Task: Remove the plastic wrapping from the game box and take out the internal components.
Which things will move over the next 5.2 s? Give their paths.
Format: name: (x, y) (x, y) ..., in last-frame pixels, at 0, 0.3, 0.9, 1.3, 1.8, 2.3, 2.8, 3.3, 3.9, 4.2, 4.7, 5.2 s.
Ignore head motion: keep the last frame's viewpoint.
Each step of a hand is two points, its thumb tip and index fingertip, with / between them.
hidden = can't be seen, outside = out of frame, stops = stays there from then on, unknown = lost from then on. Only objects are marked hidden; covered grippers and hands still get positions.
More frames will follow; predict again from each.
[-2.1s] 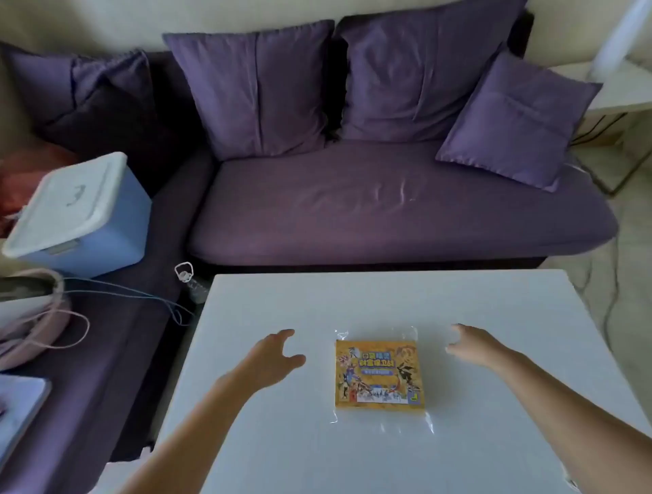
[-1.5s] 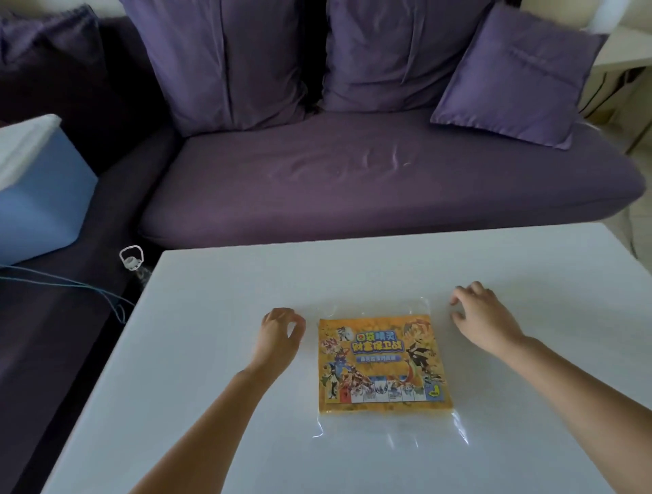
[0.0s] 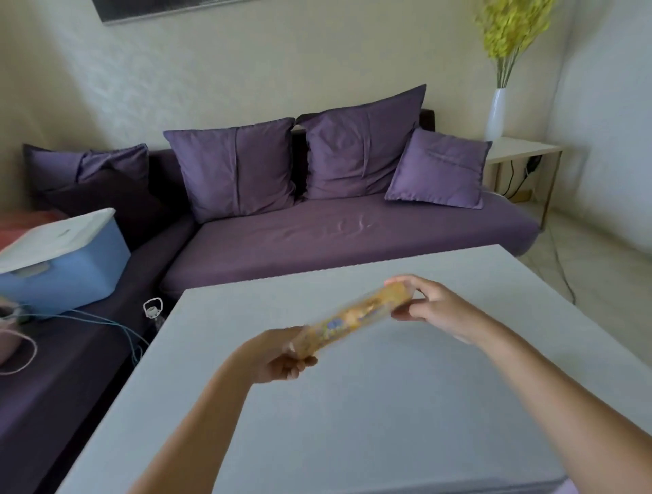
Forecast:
yellow game box: (351, 319) (375, 351) (361, 382) (364, 381) (364, 381) (364, 381) (361, 381) (363, 380) (370, 346) (382, 313) (370, 299) (363, 313)
clear plastic wrapping: (351, 320) (378, 351) (362, 390) (366, 388) (364, 383) (403, 385) (397, 382) (377, 385) (376, 348) (307, 346) (193, 357) (200, 356)
left hand: (311, 327)/(319, 345) (291, 301)/(314, 348) (334, 364)/(322, 337) (336, 360)/(333, 341) (335, 359)/(335, 340) (334, 360)/(333, 342) (332, 362)/(316, 350) (318, 363)/(321, 376) (307, 333)/(326, 343) (251, 336)/(269, 333) (157, 434)/(160, 405) (183, 407)/(194, 400)
right hand: (406, 314)/(384, 291) (396, 303)/(418, 315) (386, 346)/(400, 369) (376, 328)/(379, 315) (375, 326)/(363, 340) (494, 340)/(478, 360) (423, 390)/(433, 392) (416, 367)/(409, 366) (404, 315)/(393, 331) (411, 308)/(409, 304) (394, 302)/(396, 294) (391, 315)/(389, 308)

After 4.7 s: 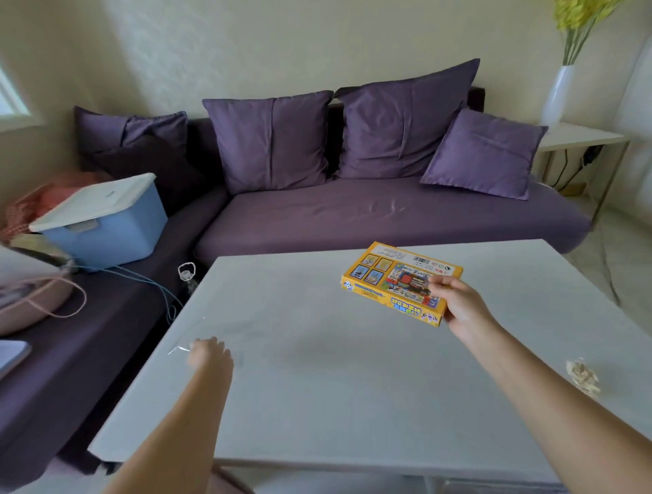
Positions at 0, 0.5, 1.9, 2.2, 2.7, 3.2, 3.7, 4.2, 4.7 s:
yellow game box: (401, 283) (393, 297) (368, 305) (363, 307) (384, 323) (377, 318) (383, 342) (386, 351) (382, 338)
clear plastic wrapping: (226, 321) (230, 320) (211, 329) stops
left hand: (191, 386)/(194, 361) (213, 365)/(222, 360) (277, 316)/(267, 315) (309, 282)/(330, 314) (341, 311)/(355, 318) (333, 302)/(344, 300) (339, 324)/(351, 325) (340, 340)/(350, 347) (334, 328)/(346, 336)
right hand: (426, 289)/(429, 281) (422, 302)/(421, 295) (398, 306)/(401, 285) (404, 321)/(399, 295) (430, 300)/(428, 290) (422, 313)/(419, 315) (422, 340)/(428, 341) (447, 324)/(438, 339) (431, 328)/(424, 337)

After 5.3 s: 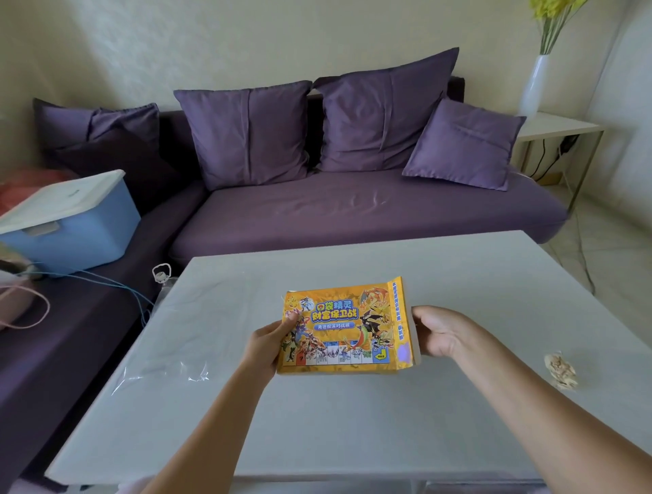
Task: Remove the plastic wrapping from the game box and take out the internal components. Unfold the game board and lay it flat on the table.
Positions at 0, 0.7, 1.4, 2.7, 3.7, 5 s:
yellow game box: (343, 328) (347, 340) (315, 305) (173, 329) stops
colorful folding game board: hidden (427, 328) (437, 304) (371, 331) (361, 350) (177, 316)
clear tray of cards and tokens: hidden hidden (430, 337) (347, 337) (332, 355) (332, 355)
left hand: (299, 317)/(304, 329) (300, 333)/(312, 346) (269, 296)/(281, 309) (218, 326)/(209, 337) (336, 342)/(315, 352) (172, 339)/(170, 330)
right hand: (397, 323)/(389, 325) (421, 303)/(415, 318) (447, 300)/(436, 301) (381, 332)/(380, 332) (380, 341)/(401, 348) (347, 356)/(358, 329)

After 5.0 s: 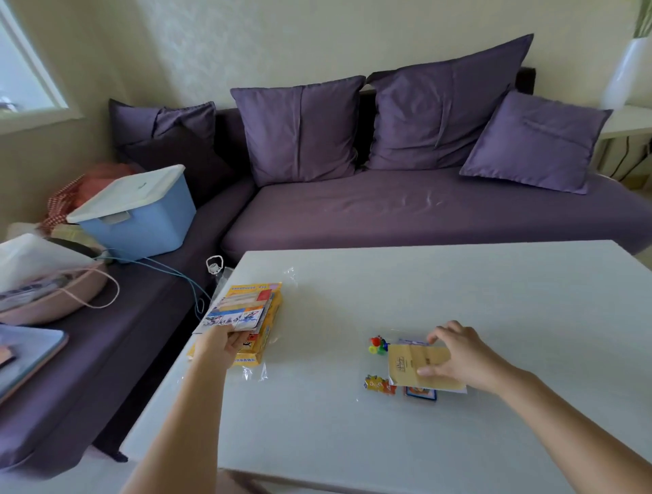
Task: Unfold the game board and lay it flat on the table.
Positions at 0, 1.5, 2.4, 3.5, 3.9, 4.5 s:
colorful folding game board: (238, 310) (246, 315) (355, 262) (415, 276) (413, 285) (451, 290)
pale yellow paper leaflet: (423, 367) (209, 319) (237, 320) stops
clear tray of cards and tokens: (400, 371) (400, 371) (400, 371) (318, 357) stops
left hand: (234, 332)/(231, 322) (200, 334)/(205, 328) (324, 338)/(325, 349) (289, 337)/(289, 344) (407, 259)/(386, 278) (398, 253)/(447, 271)
right hand: (414, 368)/(424, 339) (247, 330)/(261, 333) (385, 279)/(381, 281) (454, 288)/(451, 289) (441, 295)/(450, 297) (481, 275)/(529, 292)

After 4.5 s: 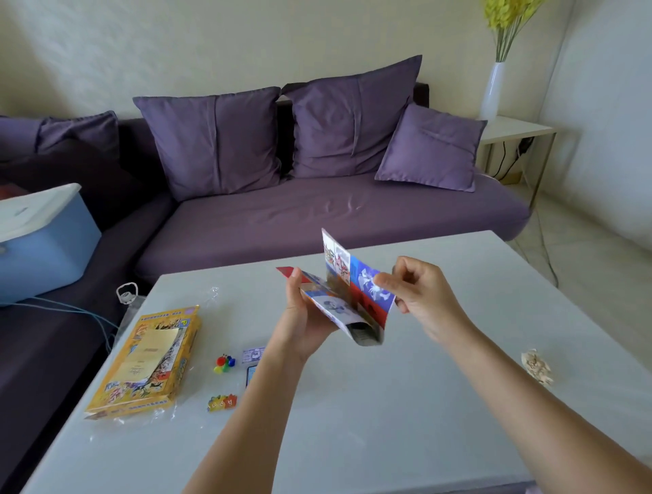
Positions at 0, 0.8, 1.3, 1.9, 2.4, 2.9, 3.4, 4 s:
colorful folding game board: (346, 295) (416, 320) (393, 296) (403, 351) (404, 352) (407, 304) (431, 228) (446, 258)
left hand: (298, 266)/(348, 276) (336, 302)/(313, 312) (341, 327)/(347, 317) (394, 405)/(355, 345) (399, 411)/(355, 346) (369, 337)/(352, 326) (334, 258)/(330, 269) (359, 287)/(356, 283)
right hand: (367, 279)/(406, 290) (441, 288)/(442, 281) (456, 257)/(456, 248) (492, 314)/(481, 317) (453, 324)/(452, 320) (424, 294)/(413, 277) (447, 194)/(431, 187) (453, 214)/(430, 212)

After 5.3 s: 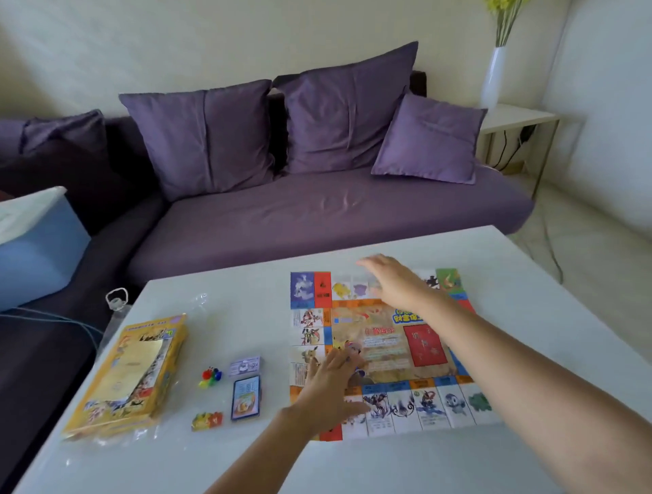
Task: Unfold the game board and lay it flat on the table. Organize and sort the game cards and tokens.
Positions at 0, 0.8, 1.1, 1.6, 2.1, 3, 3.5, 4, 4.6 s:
clear tray of cards and tokens: (228, 394) (228, 394) (228, 394) (228, 394) (228, 394) (223, 393) (225, 406) (230, 436) (213, 450)
crumpled beige tissue wad: (579, 396) (579, 396) (633, 413) outside outside hidden hidden hidden hidden
left hand: (371, 399)/(365, 350) (390, 389)/(370, 338) (415, 377)/(356, 344) (407, 380)/(361, 338) (392, 382)/(354, 340) (245, 390)/(230, 364) (192, 380)/(210, 368) (182, 429)/(198, 413) (170, 445)/(185, 422)
right hand: (373, 287)/(360, 264) (504, 367)/(494, 347) (554, 377)/(521, 340) (617, 388)/(585, 347) (607, 399)/(588, 373) (356, 376)/(347, 354) (352, 368)/(345, 353) (283, 379)/(280, 357) (205, 439)/(236, 396)

